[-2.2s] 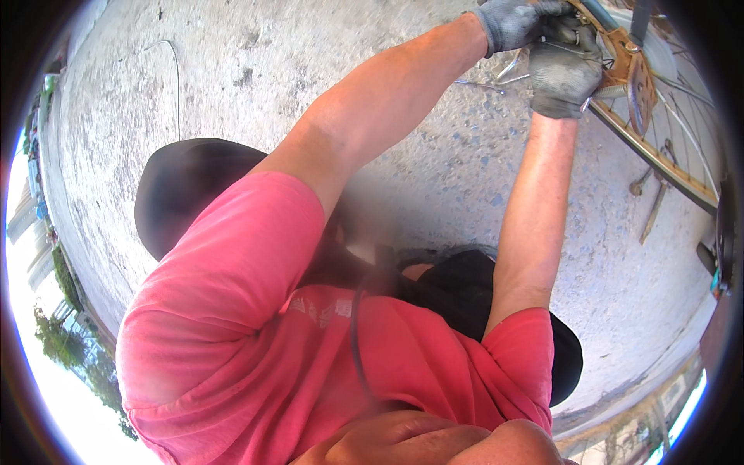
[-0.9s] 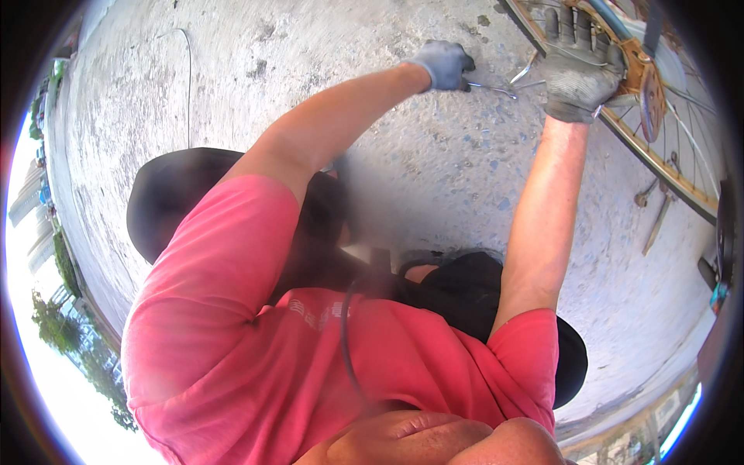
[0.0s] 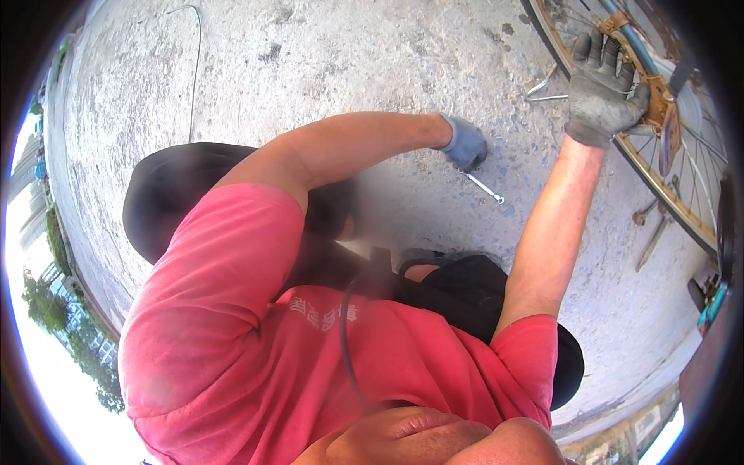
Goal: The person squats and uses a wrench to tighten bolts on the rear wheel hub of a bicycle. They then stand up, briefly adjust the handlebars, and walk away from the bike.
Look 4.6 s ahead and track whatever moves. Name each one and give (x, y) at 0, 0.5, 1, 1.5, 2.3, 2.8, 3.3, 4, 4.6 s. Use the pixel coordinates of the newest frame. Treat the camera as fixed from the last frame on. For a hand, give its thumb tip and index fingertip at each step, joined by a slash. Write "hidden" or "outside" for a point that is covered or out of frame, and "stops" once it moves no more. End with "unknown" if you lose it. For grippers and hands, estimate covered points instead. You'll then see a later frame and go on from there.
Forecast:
left hand: (470, 163)/(473, 158) (500, 69)/(507, 68) (476, 164)/(475, 160) (496, 128)/(495, 123) (599, 51)/(615, 60) (610, 50)/(617, 64) (619, 62)/(623, 70) (621, 68)/(615, 62) (621, 66)/(613, 60)
right hand: (650, 90)/(631, 56) (644, 85)/(630, 56) (616, 65)/(620, 45) (622, 68)/(621, 45) (633, 77)/(616, 66) (628, 74)/(618, 64) (632, 75)/(622, 70) (626, 76)/(611, 50) (624, 73)/(611, 49)

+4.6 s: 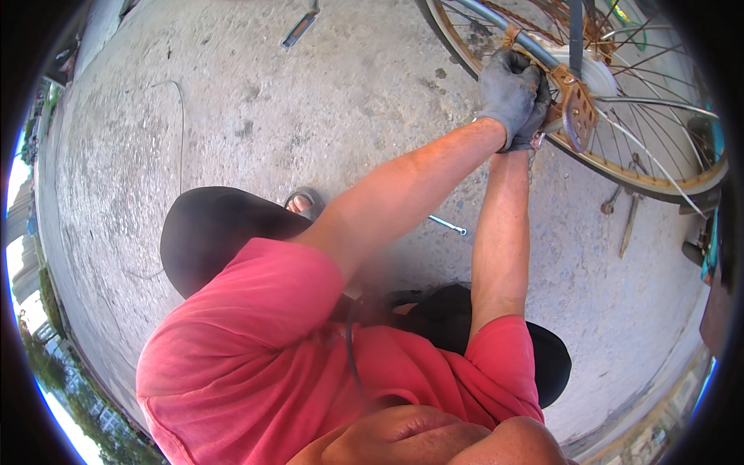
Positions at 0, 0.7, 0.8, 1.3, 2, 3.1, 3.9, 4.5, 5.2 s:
left hand: (533, 72)/(526, 70) (532, 71)/(524, 72) (532, 72)/(524, 73) (533, 71)/(524, 70) (532, 72)/(524, 71) (520, 73)/(522, 70) (513, 70)/(520, 69) (510, 69)/(517, 68) (506, 68)/(516, 66)

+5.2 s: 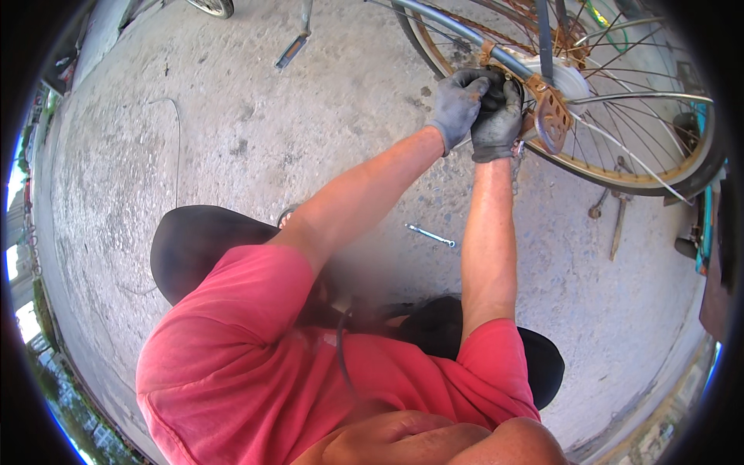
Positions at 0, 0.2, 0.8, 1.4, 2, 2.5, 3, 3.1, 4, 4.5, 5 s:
left hand: (486, 82)/(496, 79) (487, 79)/(495, 77) (489, 80)/(494, 81) (508, 81)/(510, 83) (500, 74)/(501, 71) (497, 75)/(495, 72) (488, 70)/(491, 72) (483, 70)/(487, 70) (475, 67)/(480, 58) (485, 69)/(487, 66) (493, 77)/(493, 73)
right hand: (511, 84)/(496, 74) (515, 81)/(499, 74) (510, 81)/(491, 72) (517, 91)/(506, 74) (486, 76)/(502, 69) (482, 74)/(490, 69) (484, 80)/(495, 69) (480, 80)/(489, 68) (482, 78)/(482, 65) (479, 84)/(488, 69) (480, 85)/(486, 73)

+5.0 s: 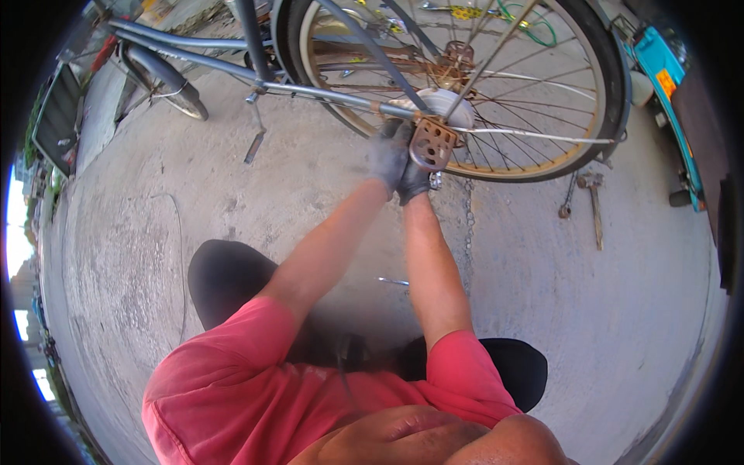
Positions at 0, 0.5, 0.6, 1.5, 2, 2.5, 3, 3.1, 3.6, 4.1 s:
left hand: (406, 127)/(406, 123) (410, 125)/(410, 124) (412, 123)/(413, 125) (399, 158)/(400, 164) (416, 140)/(430, 135) (419, 132)/(431, 130) (413, 131)/(422, 127) (409, 133)/(419, 131) (405, 138)/(418, 133) (413, 138)/(423, 135)
right hand: (403, 138)/(407, 125) (427, 130)/(410, 120) (427, 129)/(409, 119) (407, 218)/(405, 218) (466, 189)/(465, 193) (406, 175)/(411, 152) (412, 147)/(420, 133) (409, 141)/(411, 136) (419, 126)/(421, 132) (427, 126)/(421, 133)

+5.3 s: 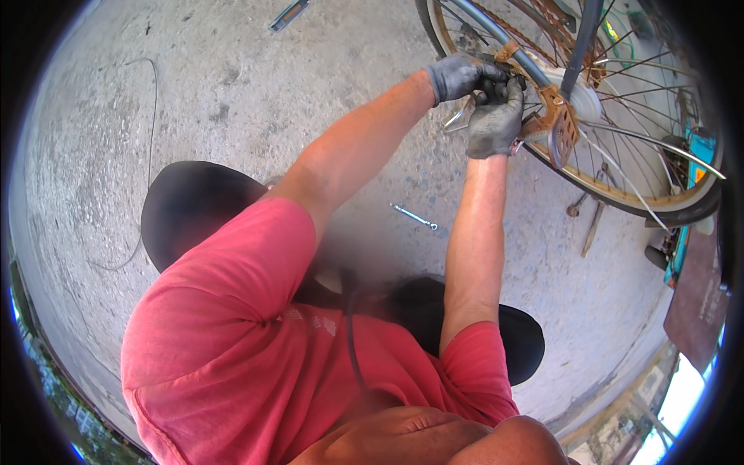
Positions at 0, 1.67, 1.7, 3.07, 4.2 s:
left hand: (495, 79)/(504, 81) (488, 83)/(497, 83) (488, 83)/(498, 82) (492, 65)/(496, 69) (440, 95)/(447, 95)
right hand: (517, 82)/(507, 73) (513, 80)/(506, 80) (513, 80)/(506, 80) (498, 76)/(496, 73) (510, 77)/(496, 77)

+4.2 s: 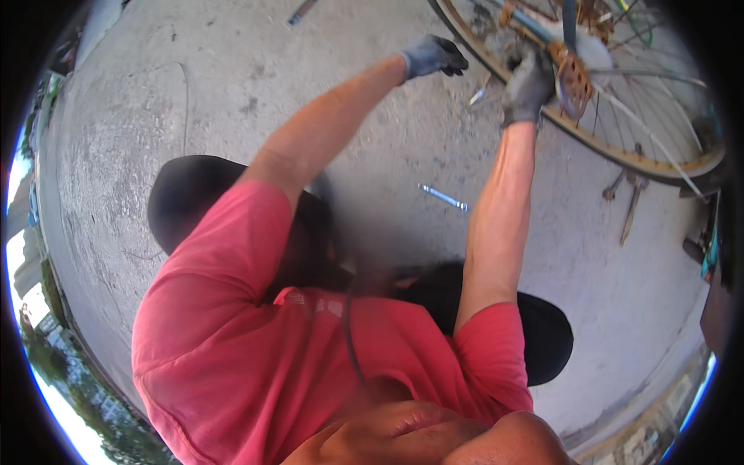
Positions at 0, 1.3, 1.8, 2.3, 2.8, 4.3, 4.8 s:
small silver wrench: (444, 198) (494, 51) (507, 55) (495, 16) hidden (491, 38) (497, 18)
left hand: (462, 71)/(470, 71) (482, 64)/(491, 66) (505, 68)/(508, 74) (485, 9)/(482, 5) (546, 32)/(556, 31) (476, 41)/(484, 39) (488, 2)/(498, 4)
right hand: (525, 44)/(512, 45) (530, 48)/(522, 53) (533, 49)/(524, 56) (535, 51)/(525, 58) (542, 46)/(534, 35) (533, 54)/(524, 57) (534, 53)/(524, 58)

